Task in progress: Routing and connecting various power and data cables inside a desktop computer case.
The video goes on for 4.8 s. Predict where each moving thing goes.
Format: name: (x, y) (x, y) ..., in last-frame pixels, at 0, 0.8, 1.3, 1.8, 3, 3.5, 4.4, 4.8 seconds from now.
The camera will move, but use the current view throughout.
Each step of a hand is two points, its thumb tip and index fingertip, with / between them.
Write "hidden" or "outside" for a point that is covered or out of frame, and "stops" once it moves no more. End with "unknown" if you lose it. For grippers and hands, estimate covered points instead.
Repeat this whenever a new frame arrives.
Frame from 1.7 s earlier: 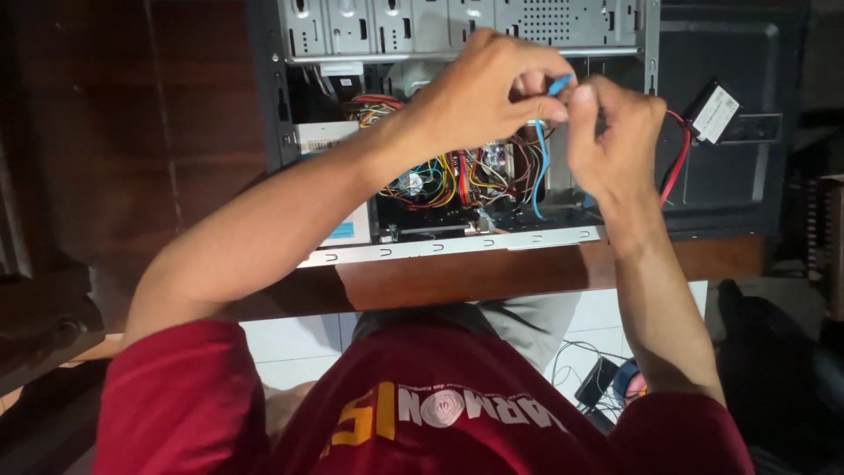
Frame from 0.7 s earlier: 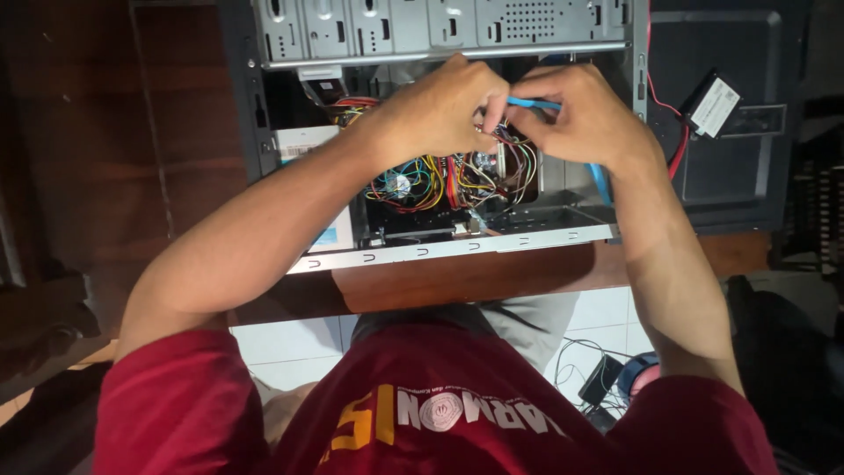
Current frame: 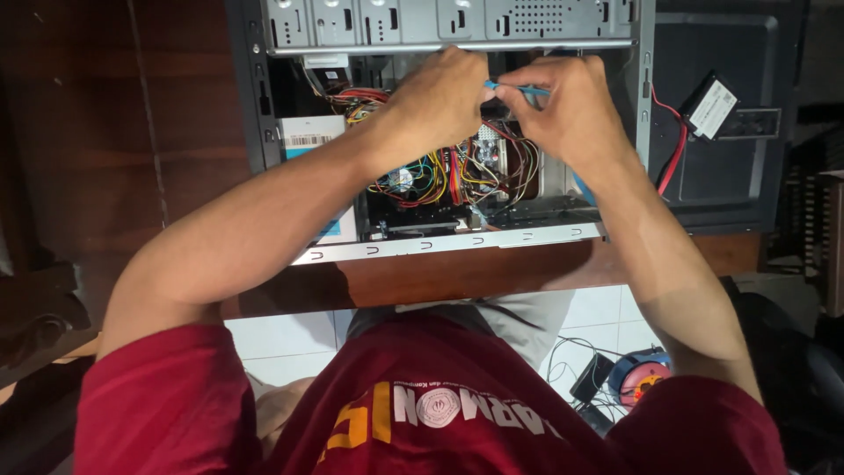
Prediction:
blue SATA data cable: (535, 92) (571, 83) (570, 84) (569, 85) (559, 172) (562, 178) (561, 180) (560, 185)
multicolored power cable bundle: (451, 166) (446, 161) (450, 154) (448, 155) (444, 156) (446, 156) (435, 159) (435, 156)
left hand: (481, 95)/(470, 91) (466, 147)/(479, 108) (446, 157)/(476, 121) (444, 164)/(472, 128) (441, 162)/(476, 125) (440, 162)/(474, 126) (442, 164)/(471, 128) (437, 165)/(467, 129)
right hand: (509, 92)/(504, 78) (525, 91)/(506, 91) (513, 90)/(507, 93) (512, 96)/(508, 106) (509, 99)/(498, 96) (514, 95)/(502, 103) (506, 98)/(500, 103) (517, 90)/(528, 92)

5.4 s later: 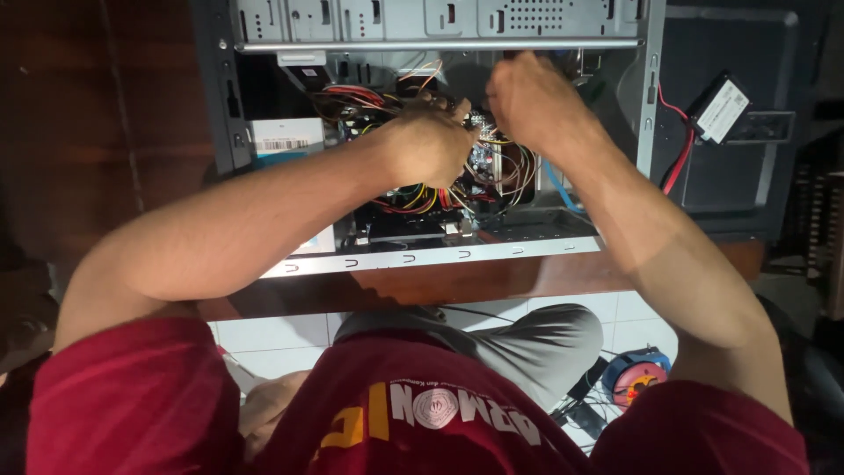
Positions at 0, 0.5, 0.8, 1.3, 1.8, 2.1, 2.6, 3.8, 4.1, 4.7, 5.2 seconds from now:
blue SATA data cable: (555, 179) (548, 181) (549, 180) (561, 186) (574, 96) (568, 84) (566, 184) (560, 186) (562, 180) (562, 178) (555, 179)
multicolored power cable bundle: (435, 161) (440, 161) (439, 163) (443, 162) (420, 121) stops
left hand: (443, 164)/(472, 130) (442, 159)/(474, 127) (445, 164)/(474, 131) (449, 168)/(470, 133) (452, 170)/(460, 133) (447, 175)/(469, 131) (437, 177)/(460, 151) (438, 182)/(460, 150) (440, 177)/(460, 148) stops
right hand: (497, 102)/(496, 106) (506, 96)/(488, 85) (508, 98)/(483, 89) (510, 88)/(510, 101) (496, 100)/(501, 111) (503, 98)/(502, 103) (516, 80)/(526, 88) (499, 89)/(509, 96) (497, 90)/(502, 93) (512, 91)/(510, 95) (505, 92)/(503, 91)

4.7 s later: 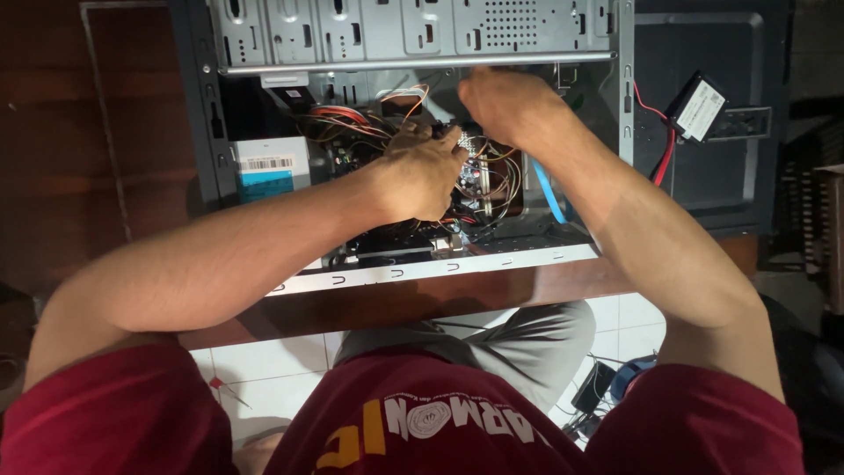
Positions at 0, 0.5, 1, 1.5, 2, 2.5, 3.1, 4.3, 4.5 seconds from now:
blue SATA data cable: (546, 189) (539, 190) (532, 188) (539, 179) (531, 185) (534, 181) (551, 177) (529, 187) (528, 188)
right hand: (492, 107)/(490, 112) (486, 109)/(484, 108) (491, 116)/(486, 110) (488, 116)/(490, 117) (478, 103)/(483, 105) (486, 119)/(491, 120) (487, 114)/(473, 110) (490, 85)/(509, 87) (487, 95)/(503, 102)

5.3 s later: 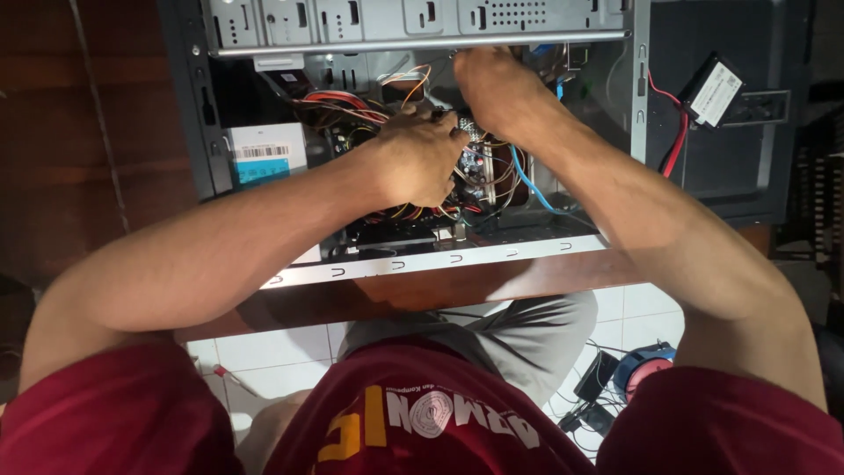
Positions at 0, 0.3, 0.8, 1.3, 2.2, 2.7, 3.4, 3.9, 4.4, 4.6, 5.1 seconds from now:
blue SATA data cable: (525, 177) (524, 176) (513, 192) stops
multicolored power cable bundle: (402, 136) (406, 143) (427, 151) (415, 160) (418, 156) (424, 155) stops
left hand: (441, 181)/(449, 144) (445, 174)/(449, 136) (359, 122)/(388, 109) (348, 147)/(355, 141) (372, 123)/(395, 134) (397, 127)/(382, 137) (409, 167)/(411, 139) (426, 169)/(387, 135) (397, 166)/(429, 145) (391, 144)/(403, 151) (378, 119)/(413, 125)
right hand: (489, 85)/(489, 87) (489, 93)/(490, 90) (455, 111)/(469, 116) (419, 146)/(426, 141) (453, 112)/(466, 124) (464, 164)/(440, 132) (472, 148)/(453, 130) (464, 102)/(448, 95) (473, 105)/(458, 113) (461, 128)/(448, 120) (466, 152)/(451, 124)

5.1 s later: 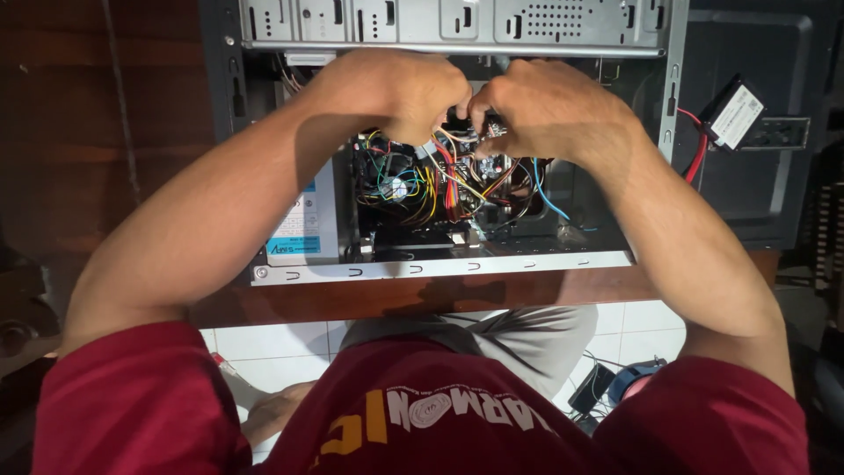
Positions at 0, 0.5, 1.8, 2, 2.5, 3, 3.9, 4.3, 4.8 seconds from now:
multicolored power cable bundle: (450, 156) (450, 153) (441, 153) (445, 159) (468, 133) (479, 130) (452, 141) (451, 147) (449, 153)
left hand: (407, 116)/(439, 124) (415, 132)/(463, 132) (378, 121)/(382, 128) (383, 122)/(385, 132) (436, 127)/(415, 117) (398, 121)/(407, 137) (374, 110)/(396, 124) (390, 111)/(416, 123) (443, 114)/(452, 119)
right hand: (490, 154)/(477, 126) (508, 141)/(511, 137) (460, 158)/(450, 124) (478, 172)/(488, 151) (522, 44)/(544, 34) (583, 14)/(566, 8) (486, 135)/(498, 94) (485, 141)/(504, 131) (448, 196)/(500, 184)

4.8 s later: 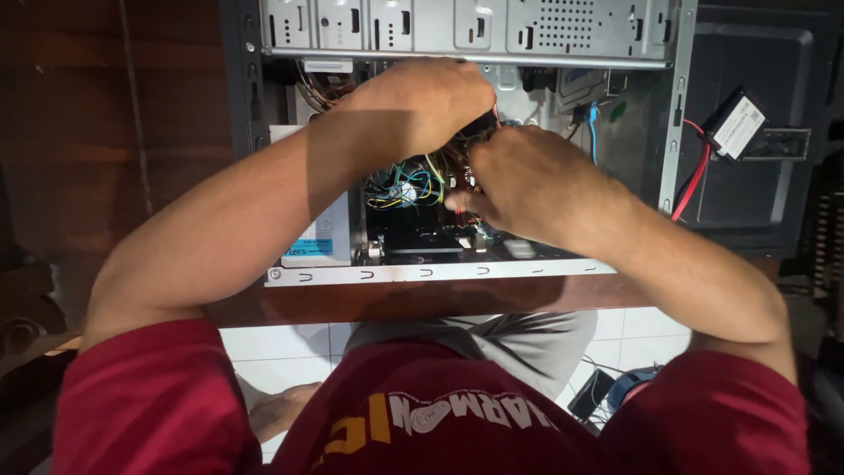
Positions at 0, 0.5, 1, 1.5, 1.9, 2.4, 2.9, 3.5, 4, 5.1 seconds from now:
left hand: (454, 120)/(463, 125) (447, 122)/(489, 119) (454, 107)/(526, 82) (469, 101)/(522, 94) (468, 95)/(532, 73) (473, 121)/(541, 72) (459, 129)/(522, 102) (482, 115)/(518, 86) (468, 112)/(510, 90) (448, 145)/(449, 157)
right hand: (458, 202)/(509, 191) (495, 232)/(497, 148) (488, 165)/(472, 156) (483, 186)/(468, 153) (477, 159)/(513, 151) (490, 134)/(519, 107) (511, 164)/(489, 143) (509, 136)/(487, 128) (496, 130)/(498, 122) (495, 129)/(503, 163)

